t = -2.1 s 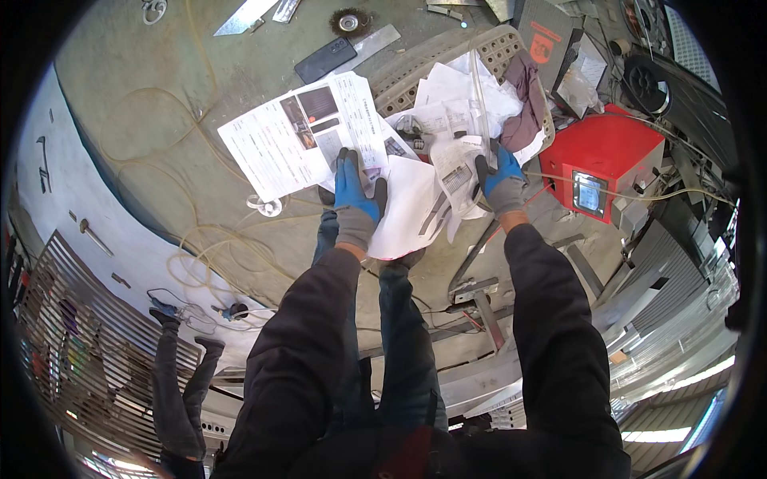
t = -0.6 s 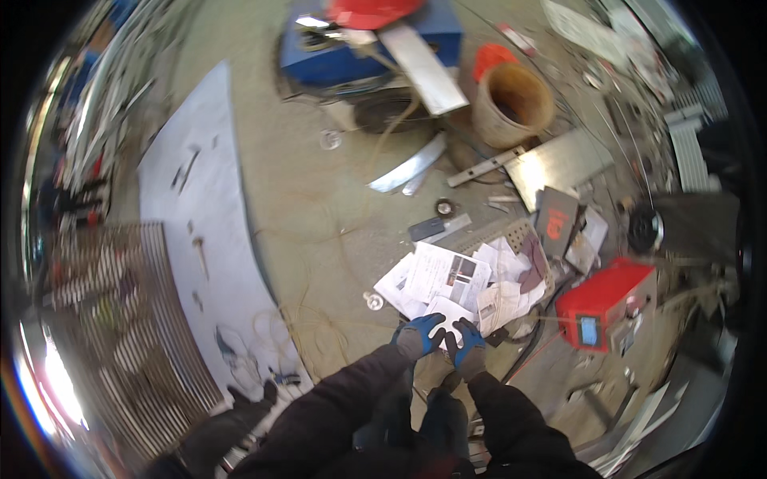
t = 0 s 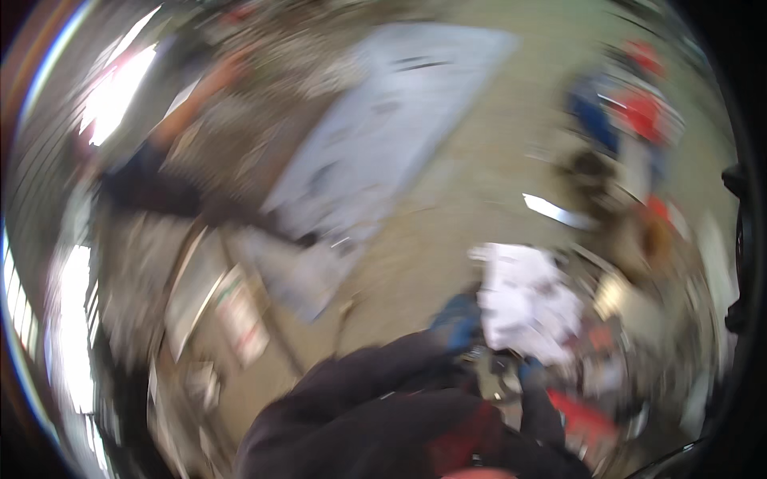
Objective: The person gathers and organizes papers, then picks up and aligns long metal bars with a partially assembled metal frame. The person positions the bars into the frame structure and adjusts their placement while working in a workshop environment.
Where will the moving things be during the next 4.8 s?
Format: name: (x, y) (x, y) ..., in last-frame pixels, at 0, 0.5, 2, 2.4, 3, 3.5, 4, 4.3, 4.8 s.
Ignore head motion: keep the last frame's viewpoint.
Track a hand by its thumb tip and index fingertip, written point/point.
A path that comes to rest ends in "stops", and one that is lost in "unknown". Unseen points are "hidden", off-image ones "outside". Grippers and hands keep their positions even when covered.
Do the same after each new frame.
metal triangle square: hidden hidden hidden (596, 10) (355, 50) (246, 97) (231, 116) (213, 123) (205, 115)
blue tape measure: hidden hidden hidden hidden (222, 125) (251, 105) (290, 103) (316, 100) (327, 105)
left hand: (470, 341)/(479, 326) (430, 349)/(437, 343) (445, 101)/(445, 103) (432, 74)/(432, 77) (343, 53)/(351, 54) (243, 119)/(237, 111) (287, 118)/(282, 109) (313, 117)/(306, 111) (319, 122)/(317, 115)
right hand: (518, 357)/(520, 358) (492, 400)/(495, 402) (632, 93)/(636, 94) (610, 33)/(611, 33) (352, 31)/(351, 39) (236, 77)/(238, 84) (222, 97)/(226, 101) (210, 103)/(212, 108) (338, 90)/(346, 92)

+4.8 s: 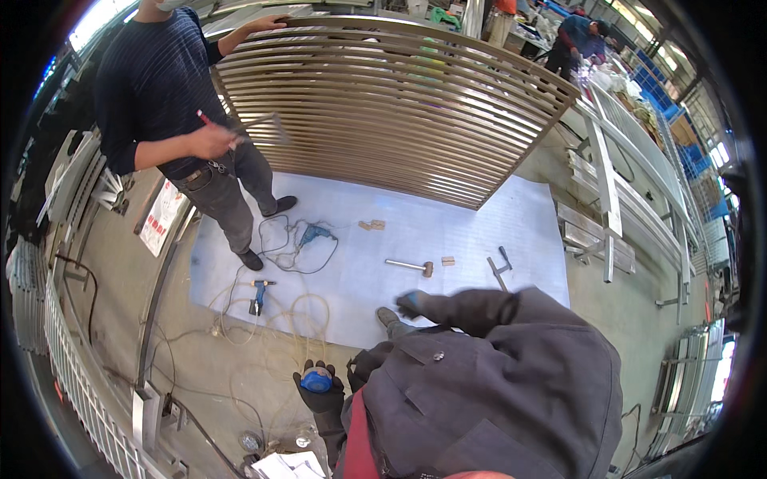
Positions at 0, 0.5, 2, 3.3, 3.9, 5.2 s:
blue tape measure: (316, 381) (311, 376) (359, 314) (287, 470) (294, 471) (260, 442)
left hand: (293, 376)/(305, 361) (286, 367)/(304, 358) (330, 310)/(353, 299) (286, 464)/(288, 467) (296, 465)/(296, 471) (304, 469)/(317, 478)
right hand: (393, 298)/(394, 307) (414, 321)/(416, 318) (458, 251)/(455, 249) (332, 384)/(337, 379) (315, 381)/(320, 377) (238, 425)/(236, 419)

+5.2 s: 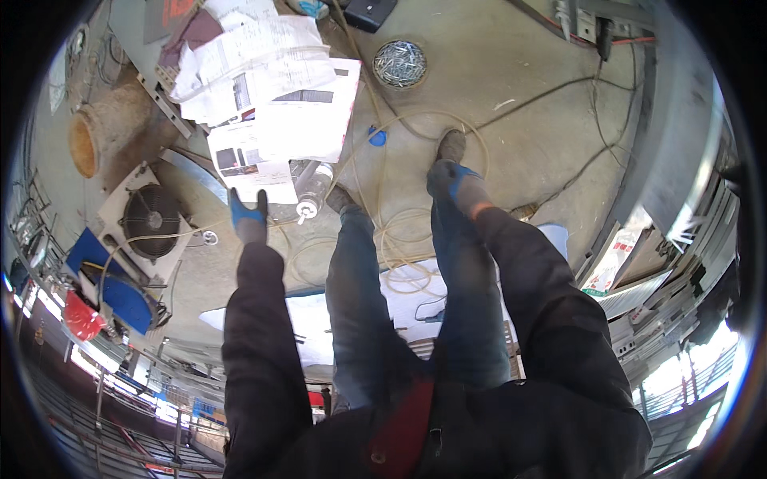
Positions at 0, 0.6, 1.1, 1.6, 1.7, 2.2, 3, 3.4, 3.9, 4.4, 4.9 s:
bunch of printed paper sheets: (278, 134) (281, 154) (255, 172) (303, 150) (296, 149) (269, 115) (262, 49) stops
blue tape measure: (378, 137) (389, 147) (341, 116) (300, 185) (279, 185) (270, 74) (239, 83) (209, 75) (200, 61) (220, 84) (220, 83)
paper sheet with railing drawings and yellow highlight: hidden hidden (303, 173) (303, 173) (303, 173) (303, 173) (303, 173) (319, 165) (171, 182) (231, 101) (231, 101)
black calculator: (369, 12) (369, 12) (369, 12) (369, 12) (369, 12) (369, 12) (369, 12) (369, 12) (369, 12) (369, 12) (388, 2)
left hand: (265, 192)/(234, 188) (239, 192)/(239, 187) (216, 236)/(217, 221) (269, 184)/(269, 167) (282, 181)/(277, 165) (217, 151)/(220, 138) (205, 147)/(199, 143) (331, 177)/(318, 162) (167, 212)/(172, 198) (193, 150)/(180, 151) (333, 213)/(323, 197)
right hand: (440, 181)/(450, 168) (392, 150)/(401, 146) (342, 122)/(350, 107) (329, 201)/(320, 162) (313, 198)/(296, 158) (286, 73)/(280, 65) (225, 74)/(211, 60) (243, 82)/(241, 48) (198, 74)/(203, 49) (220, 101)/(211, 74) (393, 7)/outside

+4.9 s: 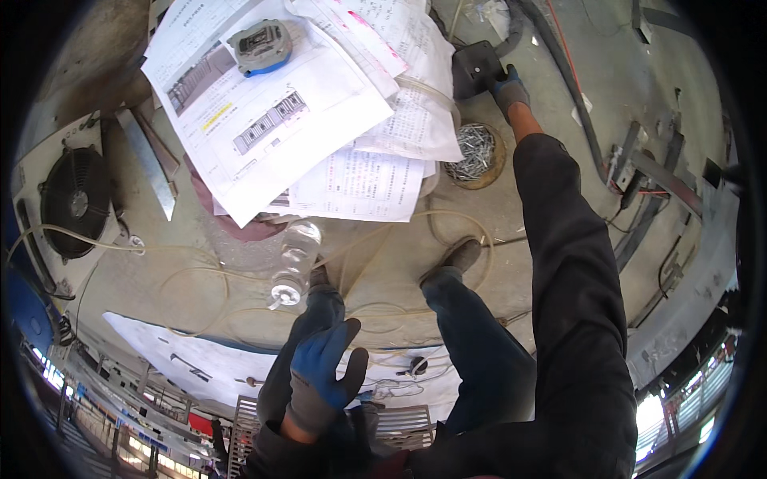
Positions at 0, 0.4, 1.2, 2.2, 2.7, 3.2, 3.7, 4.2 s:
black calculator: (476, 68) (500, 21) outside outside hidden hidden hidden hidden
left hand: (362, 352)/(353, 326) (383, 321)/(380, 303) (395, 374)/(392, 329) unknown
right hand: (484, 79)/(508, 70) (511, 46)/(519, 40) (430, 428)/(441, 400) (593, 465)/(599, 452) (567, 475)/(562, 465) (580, 466)/(574, 457) (600, 442)/(594, 436) (620, 416)/(616, 412)

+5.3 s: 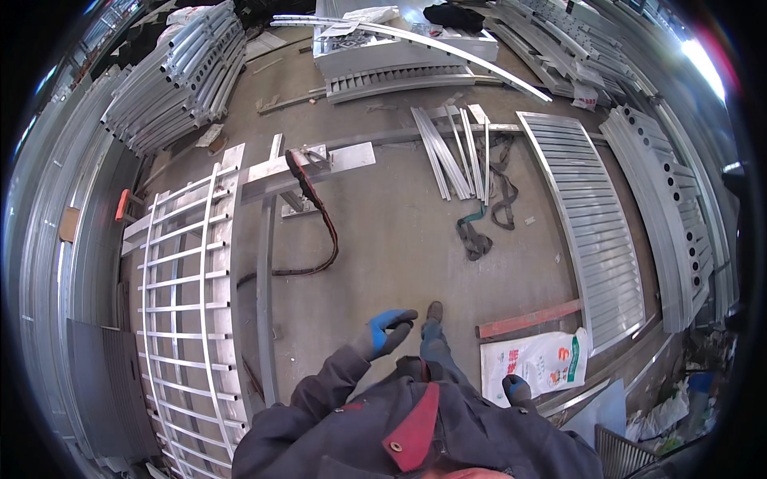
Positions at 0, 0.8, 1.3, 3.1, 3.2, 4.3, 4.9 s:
left hand: (405, 328)/(412, 313) (387, 100)/(391, 102) (369, 64)/(360, 64) (317, 17)/(323, 22) (318, 16)/(323, 20) (320, 9)/(324, 13) (321, 10)/(326, 14)
right hand: (503, 378)/(505, 376) (465, 141)/(470, 149) (419, 71)/(423, 73) (320, 24)/(324, 28) (319, 24)/(323, 28) (316, 26)/(319, 30) (314, 27)/(316, 31)

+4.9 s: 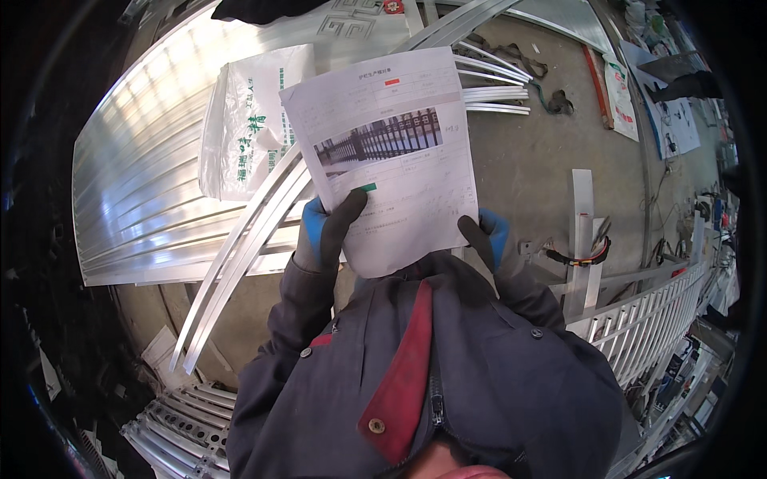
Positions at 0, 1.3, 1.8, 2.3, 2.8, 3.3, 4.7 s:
order sheet with fence photo and red and green marks: (386, 162) (402, 155) (409, 152) (407, 149) (408, 146) (489, 153) (375, 176)
right hand: (462, 221)/(455, 218) (466, 220)/(457, 212) (467, 219)/(459, 213) (467, 220)/(458, 213) (466, 219)/(457, 213) (455, 219)/(454, 215) (442, 195)/(452, 187)

